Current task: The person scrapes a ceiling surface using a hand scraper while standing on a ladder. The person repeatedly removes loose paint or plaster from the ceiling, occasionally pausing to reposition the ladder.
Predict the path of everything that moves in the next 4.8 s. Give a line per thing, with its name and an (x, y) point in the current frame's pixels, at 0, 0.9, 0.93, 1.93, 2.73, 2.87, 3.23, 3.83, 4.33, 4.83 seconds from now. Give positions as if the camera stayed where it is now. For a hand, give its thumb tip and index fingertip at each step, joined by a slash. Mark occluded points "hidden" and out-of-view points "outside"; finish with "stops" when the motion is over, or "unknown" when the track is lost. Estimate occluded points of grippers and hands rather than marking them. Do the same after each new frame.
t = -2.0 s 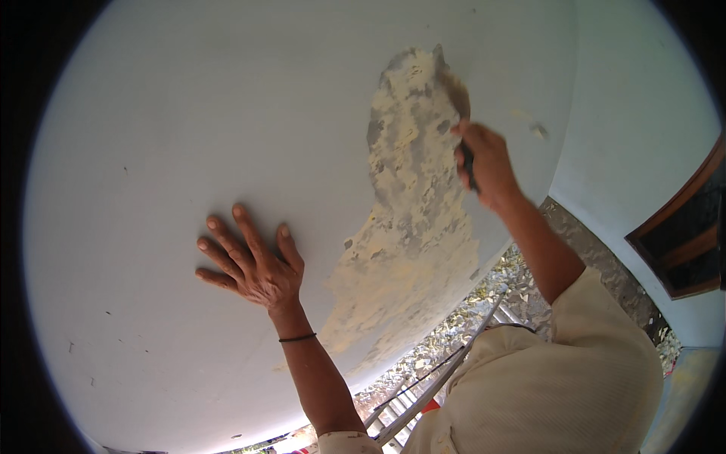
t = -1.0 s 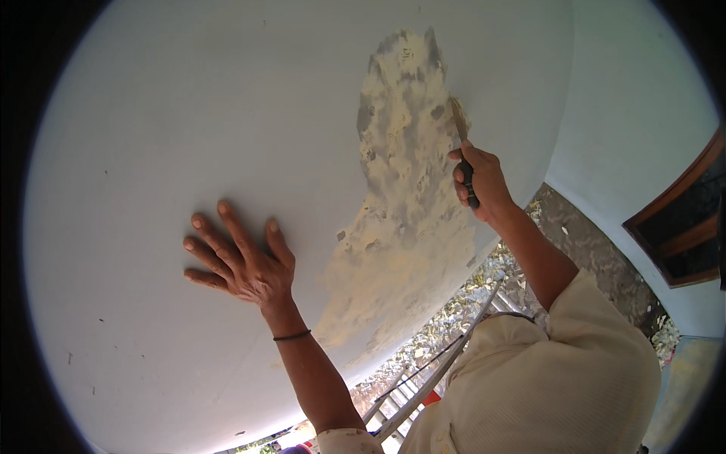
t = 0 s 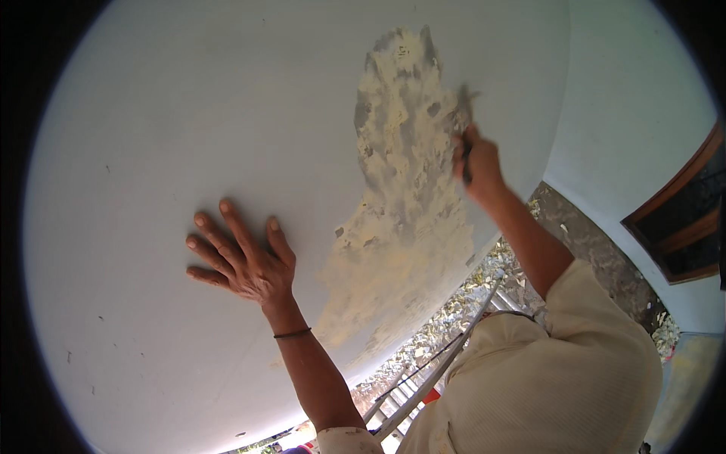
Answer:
metal hand scraper with black handle: (466, 129) (463, 154) (463, 155) (466, 147) (454, 133) (447, 137) (462, 110) (447, 132) (444, 122) (445, 111)
right hand: (466, 130)/(452, 145) (467, 149)/(454, 168) (466, 150)/(453, 169) (470, 142)/(457, 158) (454, 130)/(447, 153) (447, 133)/(442, 156) (463, 104)/(452, 122) (451, 122)/(446, 146) (444, 121)/(437, 144) (446, 106)/(436, 126)

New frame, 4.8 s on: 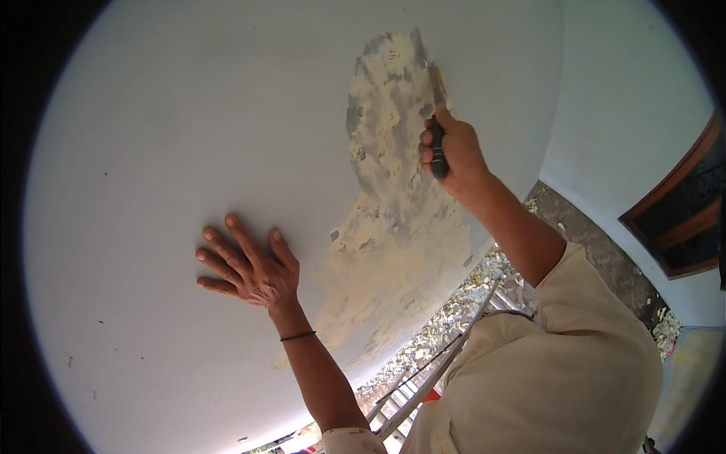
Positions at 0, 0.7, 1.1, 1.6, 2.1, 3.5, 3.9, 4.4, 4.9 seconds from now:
metal hand scraper with black handle: (439, 111) (436, 133) (437, 100) (427, 107) (451, 72) (435, 89) (432, 95) (437, 58) (441, 82)
right hand: (440, 107)/(430, 126) (438, 127)/(431, 150) (442, 90)/(432, 111) (431, 97)/(423, 121) (452, 71)/(442, 85) (441, 80)/(433, 104) (430, 88)/(428, 116) (439, 48)/(437, 75) (441, 70)/(438, 97)

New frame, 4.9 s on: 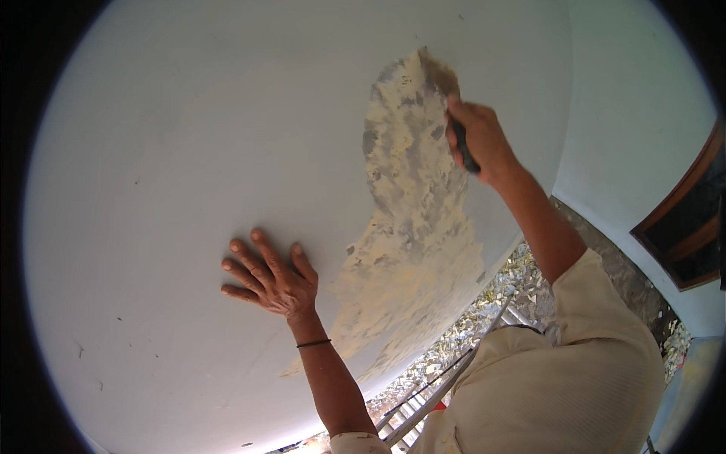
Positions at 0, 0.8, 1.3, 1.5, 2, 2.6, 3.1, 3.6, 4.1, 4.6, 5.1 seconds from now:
metal hand scraper with black handle: (453, 106) (443, 103) (438, 88) (437, 86) (437, 78) (483, 155) (494, 289) (453, 294) (449, 306) (484, 306) (433, 350)
right hand: (452, 94)/(451, 120) (446, 90)/(443, 110) (443, 80)/(438, 96) (440, 80)/(434, 95) (439, 75)/(428, 81) (486, 144)/(486, 165) (486, 281)/(490, 286) (449, 304)/(455, 303) (449, 316)/(456, 317) (486, 319)/(491, 316) (441, 369)/(440, 369)

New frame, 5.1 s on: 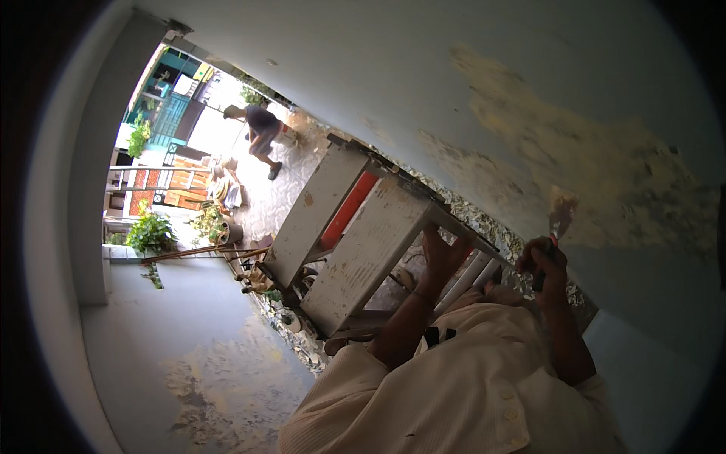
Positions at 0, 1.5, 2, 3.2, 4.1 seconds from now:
metal hand scraper with black handle: (554, 237) (457, 212) (459, 214) (473, 199) (613, 258)
left hand: (467, 231)/(446, 215) (455, 287)/(437, 277) (456, 282)/(438, 275) (465, 272)/(443, 267) (442, 267)/(417, 258)
right hand: (534, 250)/(530, 248) (443, 234)/(431, 226) (443, 235)/(432, 226) (457, 215)/(449, 212) (608, 268)/(604, 262)

